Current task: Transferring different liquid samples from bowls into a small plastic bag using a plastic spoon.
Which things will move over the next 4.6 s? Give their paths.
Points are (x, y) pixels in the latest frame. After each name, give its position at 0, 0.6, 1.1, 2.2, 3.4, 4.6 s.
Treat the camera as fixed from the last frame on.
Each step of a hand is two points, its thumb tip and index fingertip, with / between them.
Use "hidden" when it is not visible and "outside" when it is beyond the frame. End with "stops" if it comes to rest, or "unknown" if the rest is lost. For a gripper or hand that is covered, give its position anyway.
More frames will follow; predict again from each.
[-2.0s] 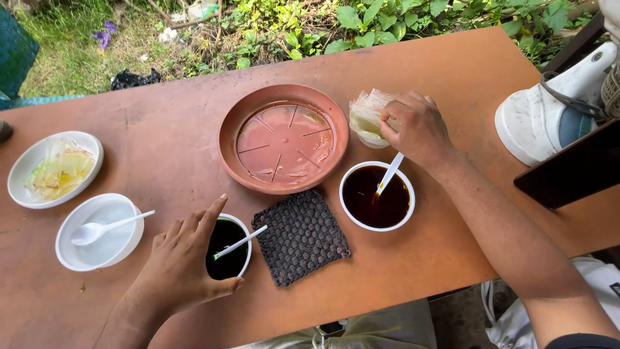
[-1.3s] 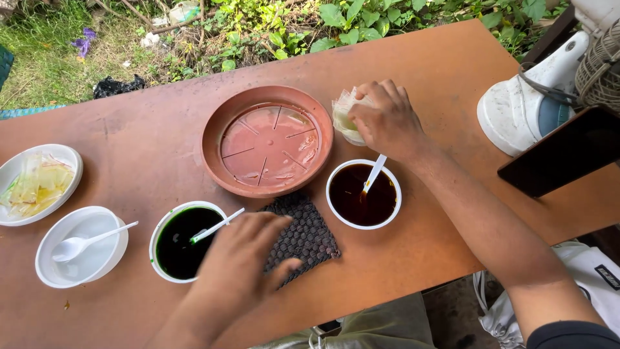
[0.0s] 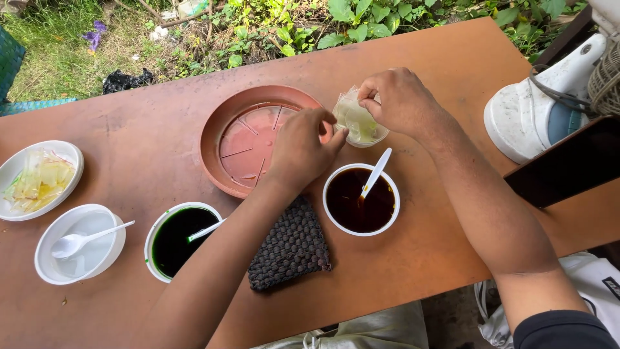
small clear zip bag: (355, 114) (368, 106) (354, 108) (282, 159) (293, 174) (302, 149)
left hand: (346, 133)/(335, 124) (351, 118)/(342, 125) (325, 101)/(323, 112) (303, 164)/(266, 178) (291, 169)/(268, 179) (318, 172)/(293, 136)
right hand: (367, 102)/(366, 103) (380, 81)/(379, 78) (371, 82)/(368, 78) (267, 140)/(287, 152) (309, 161)/(321, 169) (342, 154)/(312, 165)

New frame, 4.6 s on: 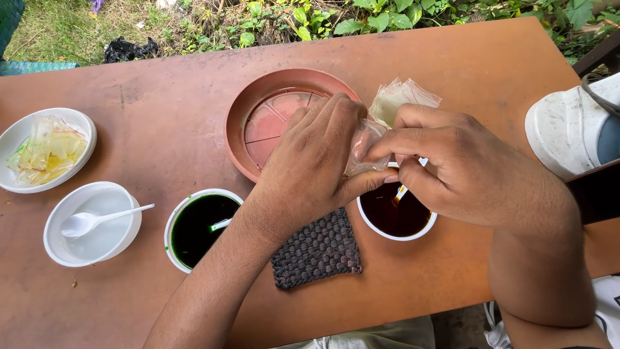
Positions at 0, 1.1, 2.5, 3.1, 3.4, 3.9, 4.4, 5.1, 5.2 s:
small clear zip bag: (368, 148) (346, 225) (345, 222) stops
white plastic spoon with amber stain: (401, 192) (401, 192) (435, 167) (416, 176) (417, 166) (438, 167) (418, 174) (443, 164) (442, 168)
left hand: (398, 179)/(359, 133) (371, 247)/(345, 220) (368, 241)/(344, 211) (363, 241)/(342, 212) stops
right hand: (409, 157)/(373, 167) (427, 152)/(431, 142) (437, 146)/(430, 157) (421, 161)/(415, 160) (425, 151)/(420, 150) (442, 137)/(432, 153) (422, 162)/(419, 166) (455, 130)/(442, 158) (444, 138)/(440, 162)

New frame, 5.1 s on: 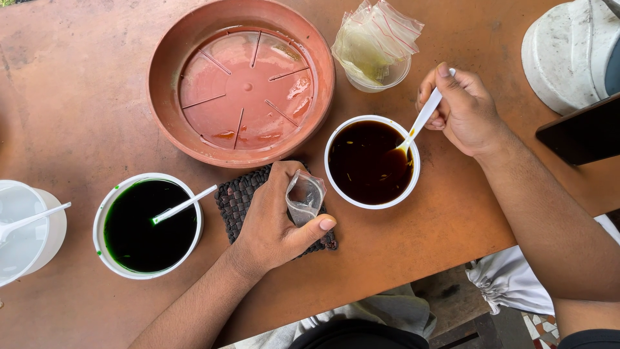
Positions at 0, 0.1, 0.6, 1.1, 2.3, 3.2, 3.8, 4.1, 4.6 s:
white plastic spoon with amber stain: (425, 112) (424, 117) (395, 127) (417, 103) (407, 139) (422, 99) (417, 128) (402, 133) (406, 108)
right hand: (439, 65)/(424, 103) (426, 78)/(421, 108) (400, 126)/(397, 117) (434, 70)/(421, 94) (399, 131)/(405, 123) (445, 61)/(426, 88) (418, 90)/(412, 115) (405, 104)/(403, 121) (431, 74)/(410, 92)

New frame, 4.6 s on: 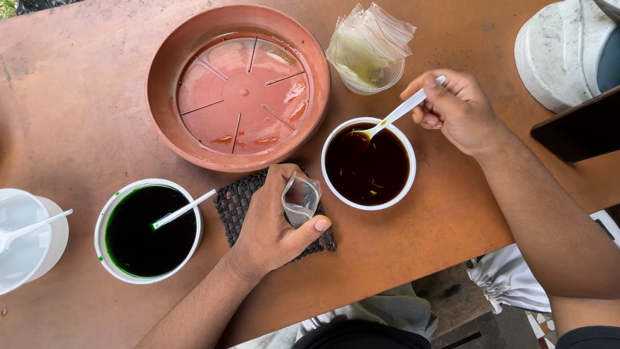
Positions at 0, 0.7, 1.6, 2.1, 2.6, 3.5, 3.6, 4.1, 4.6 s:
white plastic spoon with amber stain: (401, 110) (411, 132) (421, 116) (397, 136) (398, 115) (396, 139) (392, 138) (395, 112) (414, 117)
right hand: (424, 76)/(404, 94) (411, 90)/(407, 115) (429, 70)/(418, 97) (396, 100)/(393, 118) (408, 80)/(412, 110) (398, 107)/(412, 128) (399, 107)/(403, 122) (415, 89)/(400, 99) (425, 74)/(417, 103)

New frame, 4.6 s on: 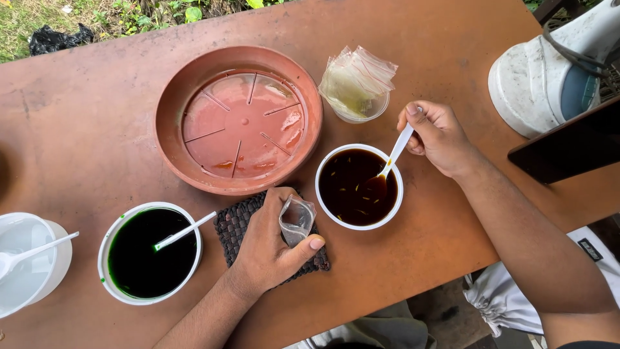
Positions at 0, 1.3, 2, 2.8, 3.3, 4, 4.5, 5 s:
white plastic spoon with amber stain: (400, 143) (402, 146) (382, 155) (394, 157) (379, 155) (403, 136) (393, 158) (384, 142)
right hand: (408, 105)/(402, 131) (403, 109)/(399, 131) (385, 123)/(383, 140) (392, 117)/(392, 142) (383, 126)/(381, 141) (415, 97)/(413, 121) (387, 122)/(391, 139) (392, 122)/(386, 123)

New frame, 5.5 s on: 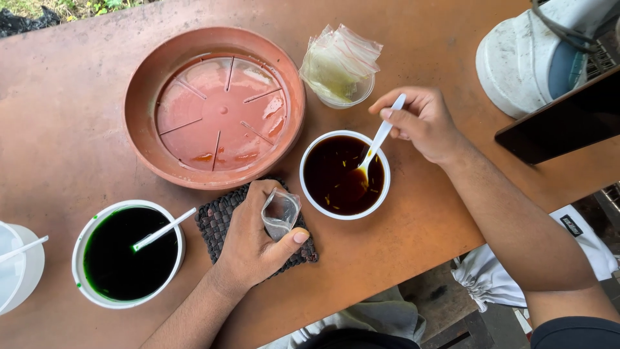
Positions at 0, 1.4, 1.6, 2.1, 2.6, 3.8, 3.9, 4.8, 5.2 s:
white plastic spoon with amber stain: (382, 134) (379, 127) (383, 128) (370, 128) (378, 136) (370, 140) (370, 136) (365, 133) (363, 140)
left hand: (303, 230)/(284, 202) (299, 225)/(282, 201) (296, 224)/(280, 196) (300, 227)/(282, 200) (304, 225)/(286, 198) (309, 216)/(288, 194) (315, 216)/(292, 193) (309, 228)/(286, 200) (309, 231)/(288, 200)
right hand: (381, 112)/(373, 113) (384, 106)/(378, 112) (383, 105)/(379, 106) (372, 110)/(371, 111) (379, 117)/(379, 120) (371, 123)/(376, 134) (373, 118)/(379, 130) (372, 114)/(379, 127) (369, 123)/(375, 133)

